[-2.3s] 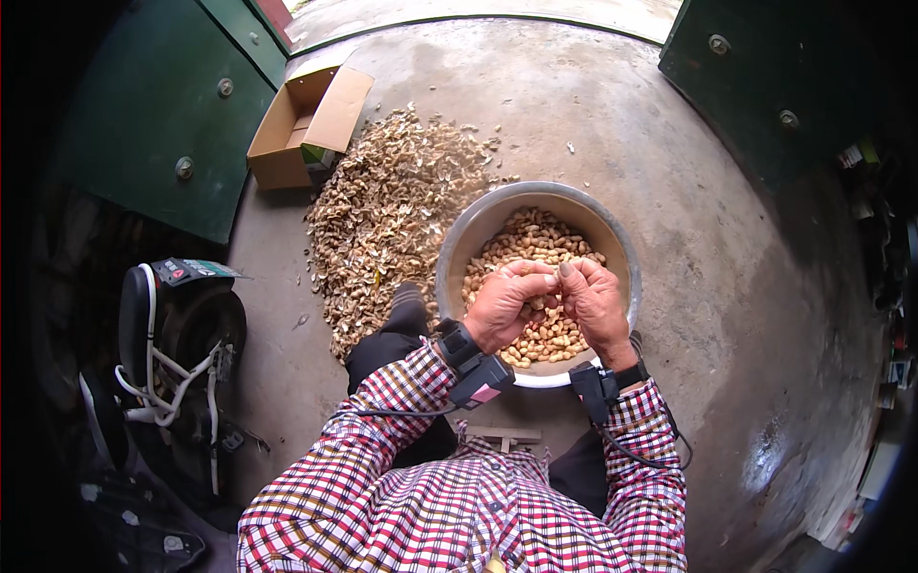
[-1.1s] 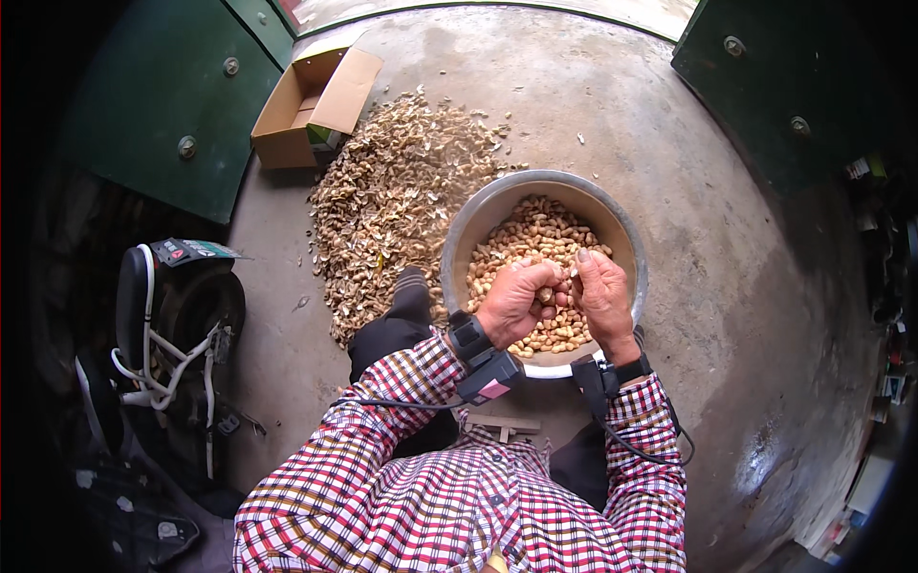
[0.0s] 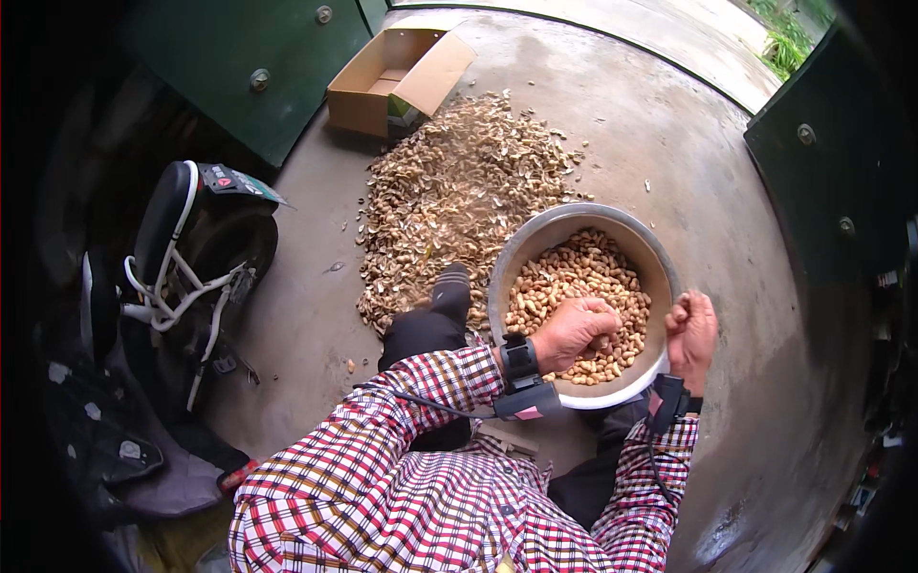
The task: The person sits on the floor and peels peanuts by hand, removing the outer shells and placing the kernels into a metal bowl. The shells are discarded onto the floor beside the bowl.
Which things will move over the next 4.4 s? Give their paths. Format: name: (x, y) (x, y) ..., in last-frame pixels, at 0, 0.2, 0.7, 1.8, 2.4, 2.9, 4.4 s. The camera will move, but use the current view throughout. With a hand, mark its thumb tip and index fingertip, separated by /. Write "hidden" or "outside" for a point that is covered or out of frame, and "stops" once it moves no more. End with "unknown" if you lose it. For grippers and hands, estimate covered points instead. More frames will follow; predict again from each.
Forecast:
handful of unshelled peanuts: (595, 342) (589, 342) (596, 314) (609, 339) (594, 345) (564, 299) (570, 314)
peanut pod: hidden hidden (620, 291) (644, 329) (613, 324) (575, 282) hidden
left hand: (619, 322)/(616, 322) (611, 324)/(608, 327) (610, 290)/(610, 297) (635, 318)/(632, 323) (615, 325)/(614, 332) (569, 279)/(576, 289) (589, 284)/(595, 298)
right hand: (671, 290)/(667, 294) (633, 247)/(625, 228) (636, 288)/(627, 281) (658, 333)/(656, 322) (623, 329)/(613, 319) (716, 330)/(701, 320) (735, 346)/(719, 335)

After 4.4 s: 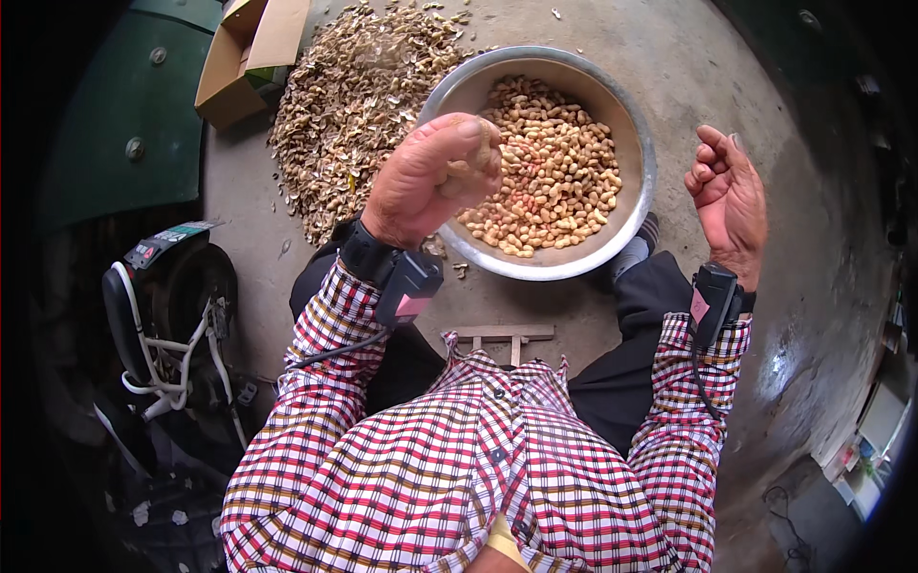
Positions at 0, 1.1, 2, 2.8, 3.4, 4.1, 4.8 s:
handful of unshelled peanuts: (465, 172) hidden (483, 169) (483, 174) stops
peanut pod: hidden (456, 104) hidden (493, 117) hidden hidden hidden
left hand: (467, 122)/(493, 136) (429, 99)/(466, 101) (490, 104)/(508, 116) (496, 119)/(497, 129) (500, 123)/(509, 136) (496, 128)/(509, 143) (497, 131)/(499, 142)
right hand: (733, 140)/(705, 131) (423, 89)/(450, 93) (475, 94)/(470, 120) (515, 92)/(521, 117) (513, 98)/(528, 135) (514, 107)/(512, 145) (526, 107)/(527, 137)

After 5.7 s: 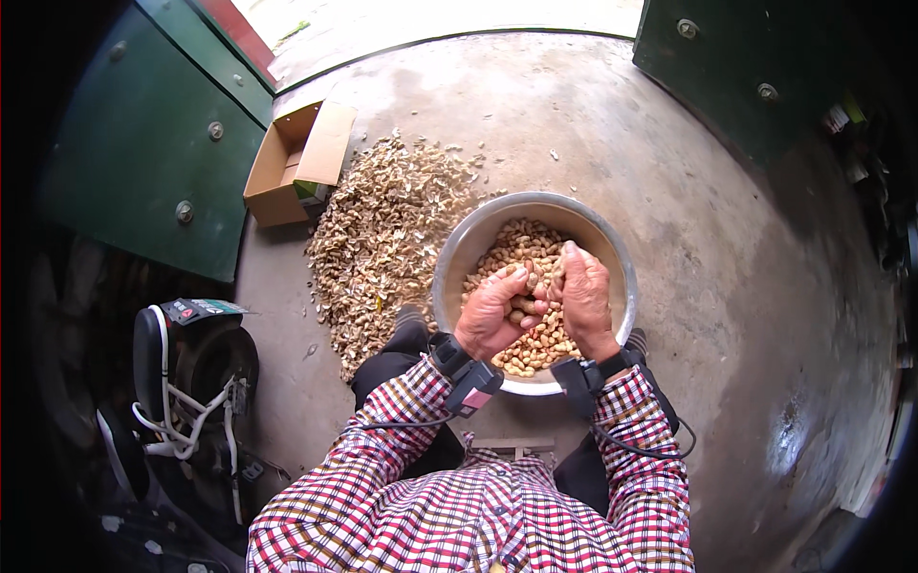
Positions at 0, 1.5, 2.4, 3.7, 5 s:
peanut pod: (558, 268) (551, 250) hidden hidden hidden
left hand: (521, 269)/(529, 271) (516, 263)/(518, 275) (526, 273)/(538, 290) (524, 264)/(538, 277) (538, 278)/(538, 281)
right hand: (570, 246)/(561, 268) (557, 245)/(549, 252) (509, 243)/(514, 216) (558, 260)/(541, 264) (548, 269)/(532, 263)

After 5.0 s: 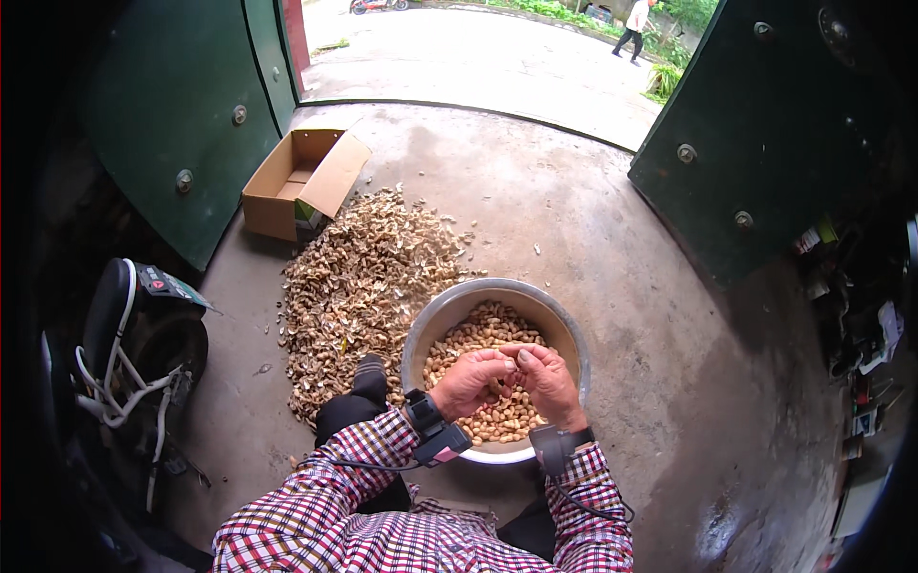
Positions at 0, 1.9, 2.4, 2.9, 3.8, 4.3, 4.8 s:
peanut pod: hidden hidden hidden hidden hidden (498, 367) (523, 368)
left hand: (512, 363)/(511, 365) (511, 356)/(510, 366) (516, 360)/(516, 367) (511, 354)/(515, 364) (482, 337)/(506, 352) (497, 341)/(515, 353) (515, 363)/(514, 368)
right hand: (522, 357)/(508, 348) (522, 353)/(514, 357) (533, 354)/(524, 364) (531, 354)/(526, 356) (513, 348)/(505, 346) (505, 368)/(502, 364) (531, 369)/(528, 363)

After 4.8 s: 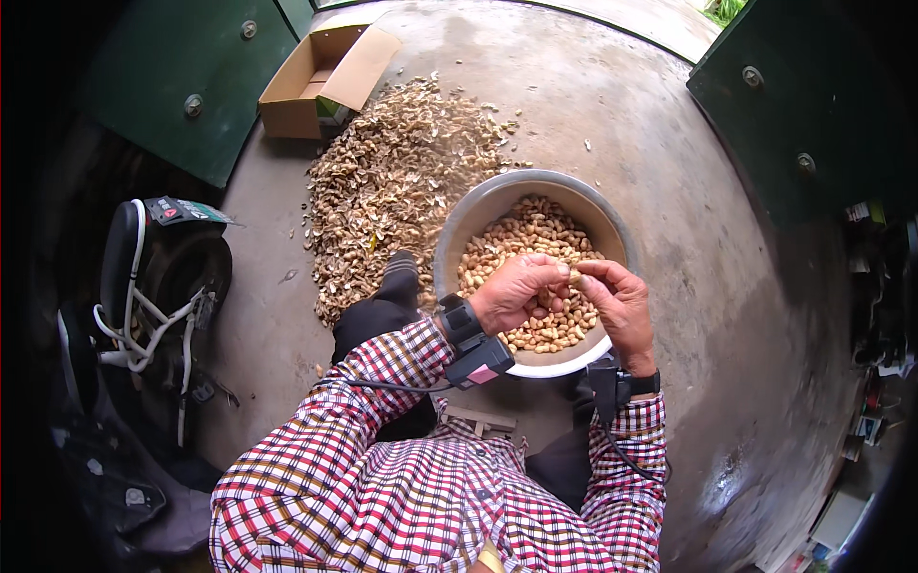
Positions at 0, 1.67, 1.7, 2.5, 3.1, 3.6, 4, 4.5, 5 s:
peanut pod: (574, 276) (569, 276) (569, 276) (568, 260) (569, 257) (581, 254) (598, 255) (576, 261) (597, 269)
left hand: (565, 269)/(564, 275) (569, 280)/(566, 282) (570, 279)/(567, 282) (566, 264)/(556, 259) (566, 261)/(558, 260) (580, 258)/(573, 260) (586, 252)/(582, 260) (566, 255)/(568, 261) (560, 261)/(553, 260)
right hand: (583, 279)/(580, 271) (540, 278)/(528, 264) (541, 277)/(529, 263) (581, 252)/(564, 263) (579, 249)/(561, 264) (588, 248)/(580, 270) (603, 245)/(594, 264) (593, 248)/(582, 265) (610, 252)/(600, 271)

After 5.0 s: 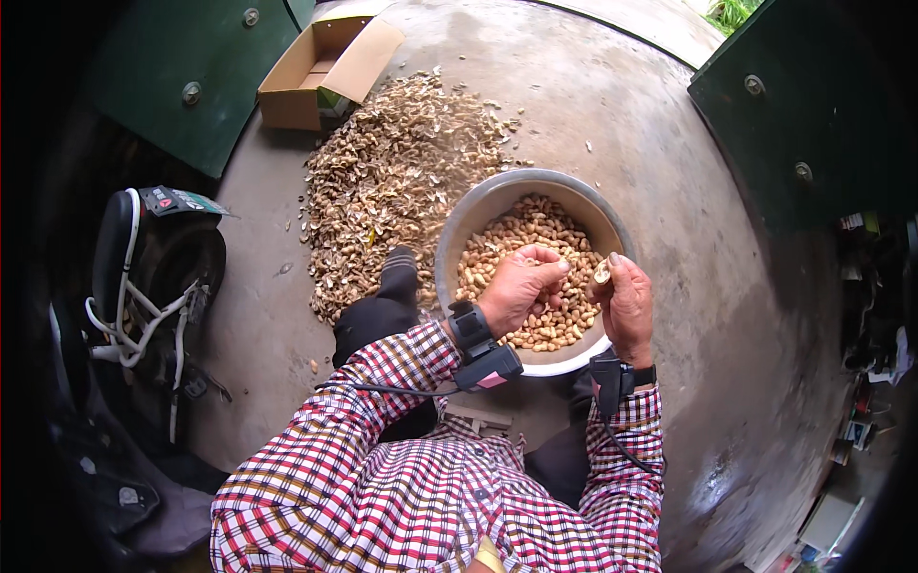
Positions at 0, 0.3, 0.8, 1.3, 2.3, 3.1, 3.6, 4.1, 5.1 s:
handful of unshelled peanuts: (545, 297) (545, 299) (541, 305) (531, 310) (543, 301) (558, 304) hidden hidden hidden
peanut pod: (602, 272) (576, 274) (594, 253) hidden hidden hidden hidden hidden hidden
peanut pod: hidden hidden hidden hidden (571, 275) (587, 278) (588, 277) (586, 282) (608, 269)
left hand: (566, 263)/(558, 261) (568, 268)/(562, 267) (559, 271)/(558, 282) (542, 265)/(550, 284) (564, 259)/(575, 268) (581, 279)/(580, 286) (585, 276)/(586, 285) (584, 283)/(583, 287) (607, 274)/(609, 282)
right hand: (616, 256)/(605, 274) (589, 259)/(576, 273) (602, 245)/(594, 251) (554, 223)/(547, 212) (577, 276)/(570, 273) (594, 271)/(583, 275) (599, 277)/(569, 253) (570, 285)/(549, 262) (635, 256)/(574, 240)

